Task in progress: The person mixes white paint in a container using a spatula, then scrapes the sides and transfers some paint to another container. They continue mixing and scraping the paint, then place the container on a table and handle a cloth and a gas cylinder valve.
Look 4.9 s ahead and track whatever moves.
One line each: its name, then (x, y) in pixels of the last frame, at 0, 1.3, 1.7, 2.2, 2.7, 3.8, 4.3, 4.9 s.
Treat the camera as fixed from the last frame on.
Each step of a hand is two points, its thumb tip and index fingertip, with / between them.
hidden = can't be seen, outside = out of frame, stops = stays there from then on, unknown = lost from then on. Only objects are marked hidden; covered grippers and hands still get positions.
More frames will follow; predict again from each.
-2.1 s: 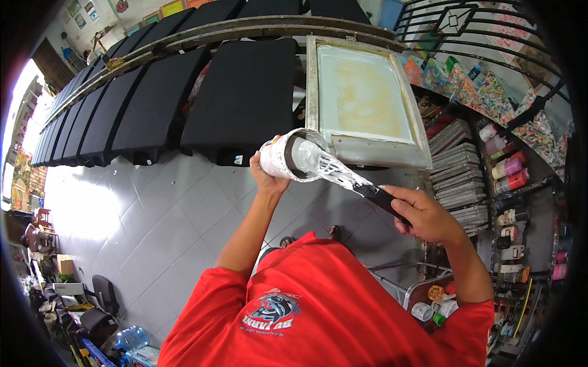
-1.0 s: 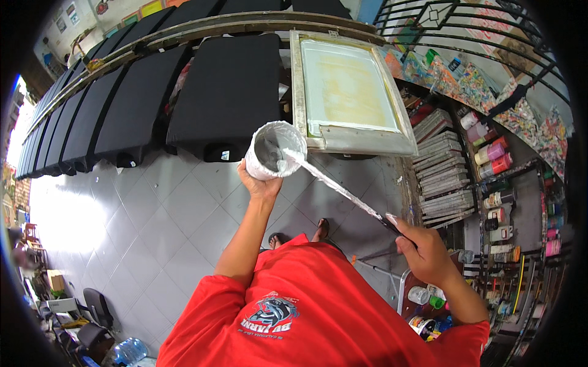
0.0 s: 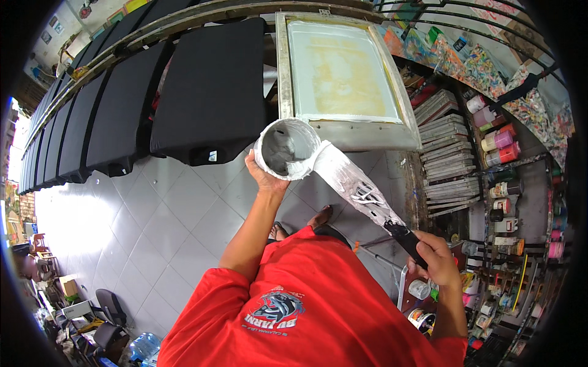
white tub of gray paint: (287, 150) (390, 175) (385, 236) (374, 342) outside (407, 359) stops
black-handled paint spatula: (372, 204) (438, 198) (380, 286) outside outside outside stops
left hand: (249, 149)/(269, 132) (375, 148)/(390, 160) (383, 199)/(393, 218) (388, 312)/(385, 325) (389, 349)/(381, 356) (376, 364)/(370, 363) outside outside
right hand: (419, 242)/(403, 234) (471, 234)/(468, 214) (382, 312)/(373, 306) outside outside outside outside outside

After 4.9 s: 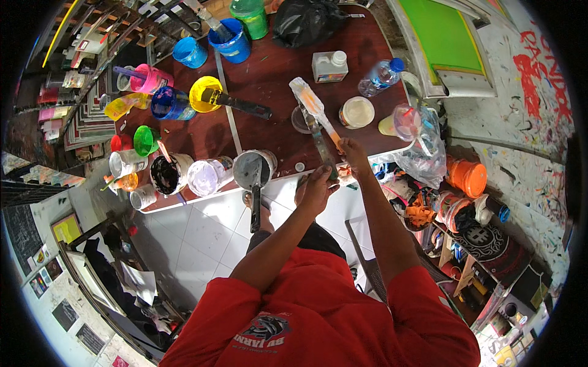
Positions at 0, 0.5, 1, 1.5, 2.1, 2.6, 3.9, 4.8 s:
long steel palette knife: (319, 142) (309, 141) (293, 159) (297, 160) (360, 158) (271, 228) hidden hidden
left hand: (328, 167)/(330, 168) (317, 175)/(322, 173) (307, 205)/(309, 202) (305, 210)/(307, 206) (295, 224)/(289, 209) (243, 173)/(216, 157) unknown
right hand: (340, 141)/(338, 146) (334, 140)/(332, 141) (328, 135)/(328, 135) (331, 143)/(336, 141) (353, 200)/(346, 196) (339, 263)/(343, 249) unknown

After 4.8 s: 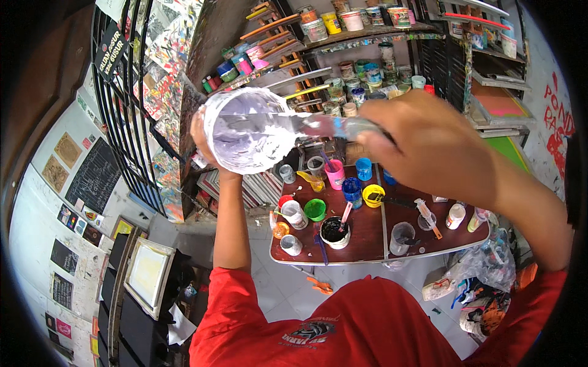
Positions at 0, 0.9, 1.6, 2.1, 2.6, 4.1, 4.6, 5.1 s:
long steel palette knife: (308, 125) (346, 113) (366, 100) (341, 133) (363, 161) (441, 236) (437, 239) (432, 242)
tub of lilac-white paint: (246, 130) (254, 121) (256, 117) (260, 122) (304, 132) (369, 224) (368, 230) (364, 235)
left hand: (239, 125)/(208, 116) (247, 107)/(220, 98) (240, 102)/(209, 93) (255, 106)/(221, 95) (295, 125)/(262, 110) (376, 244)/(360, 229) (373, 248)/(358, 236) (372, 252)/(355, 240)
right hand: (376, 148)/(376, 130) (409, 130)/(406, 112) (412, 117)/(414, 100) (385, 149)/(382, 132) (395, 179)/(389, 179) (464, 245)/(465, 238) (461, 249)/(460, 240) (455, 253)/(453, 244)

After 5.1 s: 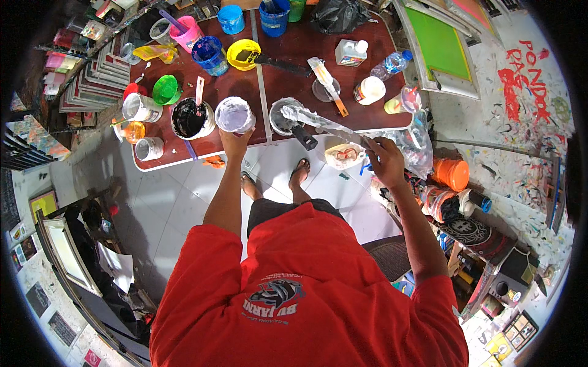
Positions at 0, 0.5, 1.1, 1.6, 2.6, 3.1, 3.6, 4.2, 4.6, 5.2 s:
white tub of gray paint: (287, 117) (286, 117) (288, 117) (288, 117) (287, 118) (286, 118) (285, 118) (283, 143) (270, 157) (210, 225)
black-handled paint spatula: (300, 133) (300, 133) (303, 132) (302, 132) (299, 136) (300, 137) (297, 135) (292, 163) (285, 183) (167, 323)
long steel palette knife: (335, 128) (330, 130) (338, 134) (353, 127) (356, 135) (327, 135) (359, 117) (333, 91) (335, 97) (335, 97)
left hand: (252, 130)/(227, 117) (295, 143)/(267, 120) (300, 130)/(277, 113) (296, 133)/(276, 114) (297, 132)/(277, 113) (297, 132)/(278, 113) (294, 130)/(276, 113) (290, 157)/(276, 144) (285, 168)/(264, 150) (234, 211)/(197, 201)
right hand: (370, 151)/(368, 140) (361, 151)/(359, 141) (374, 156)/(369, 146) (384, 157)/(382, 143) (383, 165)/(381, 152) (358, 151)/(356, 161) (384, 152)/(377, 151) (348, 120)/(349, 105) (340, 155)/(345, 127) (211, 248)/(200, 241)

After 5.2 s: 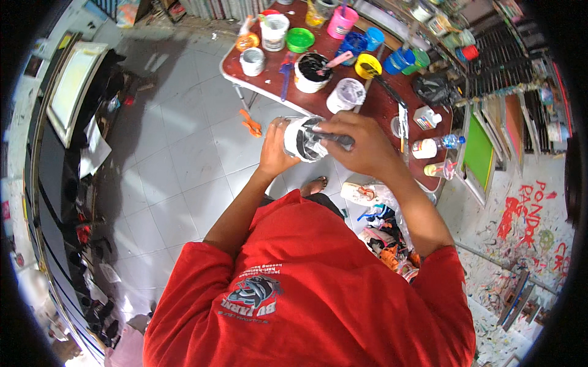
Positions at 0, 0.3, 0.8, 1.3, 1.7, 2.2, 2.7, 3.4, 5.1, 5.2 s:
white tub of gray paint: (305, 139) (243, 135) (180, 148) (191, 150) (189, 158) (129, 179) (114, 192) (110, 196) (101, 211) (101, 211)
black-handled paint spatula: (323, 137) (241, 137) (208, 152) (175, 152) (129, 171) (70, 218) (46, 236) (29, 229) (40, 248) (40, 246)
left hand: (306, 153)/(291, 120) (248, 149)/(220, 122) (194, 149)/(155, 146) (208, 150)/(168, 146) (201, 159)/(165, 152) (142, 181)/(114, 174) (127, 191)/(98, 192) (121, 199)/(96, 199) (108, 212)/(84, 215) (108, 211)/(84, 215)
right hand: (327, 145)/(325, 132) (265, 142)/(253, 128) (233, 136)/(235, 133) (192, 155)/(184, 151) (114, 168)/(141, 163) (62, 215)/(74, 211) (36, 235)/(52, 226) unknown

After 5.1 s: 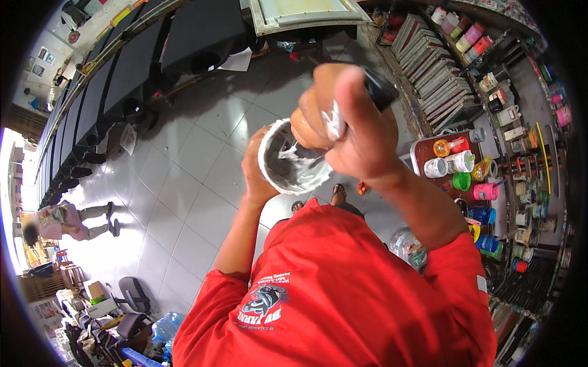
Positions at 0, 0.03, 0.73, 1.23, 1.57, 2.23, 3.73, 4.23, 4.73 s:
white tub of gray paint: (294, 158) (297, 160) (299, 150) (290, 145) (290, 144) (300, 133) (331, 21) (345, 29) (351, 41)
black-handled paint spatula: (305, 152) (305, 149) (313, 145) (318, 116) (306, 126) (312, 110) outside outside outside
left hand: (297, 167)/(267, 134) (300, 167)/(268, 135) (306, 166)/(270, 130) (301, 168)/(256, 130) (301, 166)/(265, 127) (301, 158)/(279, 120) (333, 33)/(329, 14) (344, 43)/(338, 19) (348, 45)/(356, 35)
right hand: (366, 51)/(347, 110) (378, 46)/(354, 106) (371, 107)/(356, 127) (438, 27)/(400, 69) (413, 61)/(381, 109) (378, 48)/(360, 77) outside outside outside

